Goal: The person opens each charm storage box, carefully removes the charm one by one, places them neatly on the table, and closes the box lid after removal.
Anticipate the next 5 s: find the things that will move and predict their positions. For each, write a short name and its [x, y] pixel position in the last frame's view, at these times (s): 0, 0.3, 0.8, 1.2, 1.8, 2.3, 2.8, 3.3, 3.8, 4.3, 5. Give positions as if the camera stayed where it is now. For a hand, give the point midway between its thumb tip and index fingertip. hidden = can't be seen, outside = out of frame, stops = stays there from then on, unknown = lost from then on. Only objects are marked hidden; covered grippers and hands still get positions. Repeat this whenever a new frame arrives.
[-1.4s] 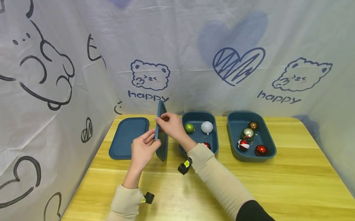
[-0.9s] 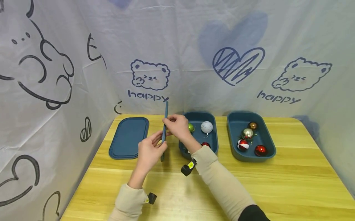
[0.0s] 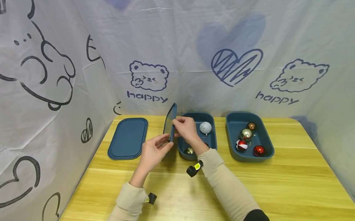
blue plastic box lid: [170, 129] [169, 133] [168, 135] [168, 136] [163, 137] [159, 140] [157, 144] [155, 147] [156, 149] [157, 150] [159, 150]
left hand: [171, 137] [166, 136] [155, 142] [154, 143] [146, 142] [141, 143] [139, 147] [138, 150] [139, 149] [139, 149] [144, 150]
right hand: [173, 120] [174, 122] [177, 124] [179, 125] [177, 129] [174, 131] [173, 135] [171, 144] [170, 147] [169, 152] [162, 155]

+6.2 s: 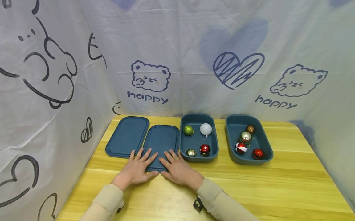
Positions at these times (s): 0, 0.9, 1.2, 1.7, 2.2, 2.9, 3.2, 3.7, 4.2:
right hand: [160, 162] [160, 155] stops

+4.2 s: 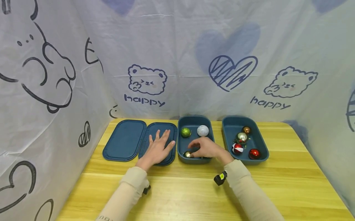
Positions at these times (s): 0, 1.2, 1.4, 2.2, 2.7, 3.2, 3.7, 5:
shiny gold ball ornament: [187, 155] [186, 153] [186, 153] [187, 151] [189, 149] [192, 150] [191, 156] [191, 166]
right hand: [187, 150] [185, 151] [185, 152] [186, 148] [188, 147] [190, 147] [191, 152] [191, 162]

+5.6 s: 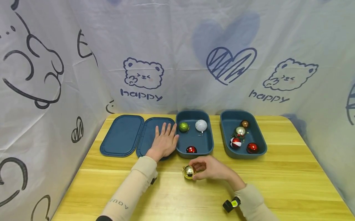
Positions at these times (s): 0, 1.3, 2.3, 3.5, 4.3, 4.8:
right hand: [189, 168] [188, 171] [187, 170] [192, 146] [190, 145] [187, 147]

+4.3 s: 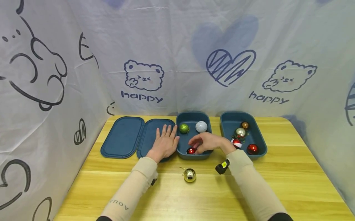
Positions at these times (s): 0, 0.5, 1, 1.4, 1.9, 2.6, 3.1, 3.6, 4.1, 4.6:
shiny red ball ornament: [191, 152] [189, 151] [187, 150] [189, 148] [194, 148] [199, 151] [203, 155] [207, 165] [210, 172] [212, 174]
right hand: [190, 146] [188, 148] [186, 148] [188, 145] [192, 145] [197, 149] [201, 153] [205, 162] [209, 169] [209, 171]

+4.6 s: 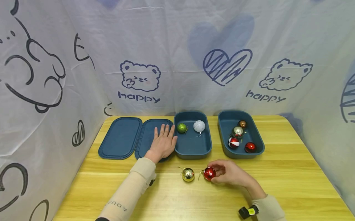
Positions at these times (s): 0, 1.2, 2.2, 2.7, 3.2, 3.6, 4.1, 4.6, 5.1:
right hand: [207, 171] [208, 170] [208, 164] [203, 146] [193, 133] [188, 130] [187, 126] [184, 126] [182, 126]

